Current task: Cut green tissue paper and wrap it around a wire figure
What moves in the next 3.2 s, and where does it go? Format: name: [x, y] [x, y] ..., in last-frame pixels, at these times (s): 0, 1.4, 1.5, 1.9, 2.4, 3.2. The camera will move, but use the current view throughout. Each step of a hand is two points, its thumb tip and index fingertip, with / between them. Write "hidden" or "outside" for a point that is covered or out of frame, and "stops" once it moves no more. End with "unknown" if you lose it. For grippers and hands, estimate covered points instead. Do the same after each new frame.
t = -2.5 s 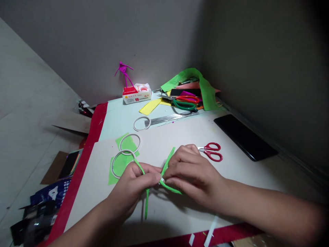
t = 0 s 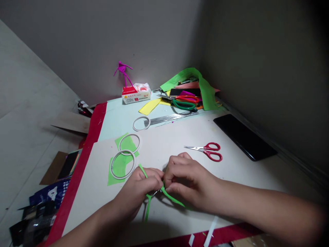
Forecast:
green tissue paper strip: [163, 187] [166, 168] [165, 166] [165, 165] stops
left hand: [161, 186]/[158, 195] [159, 184]/[160, 193] [158, 182]/[159, 191] [158, 181]/[158, 191] [161, 180]/[167, 188] [162, 180]/[164, 191]
right hand: [169, 186]/[169, 190] [169, 185]/[169, 189] [169, 184]/[168, 189] [170, 182]/[165, 187] [173, 180]/[170, 185] [175, 174]/[172, 178]

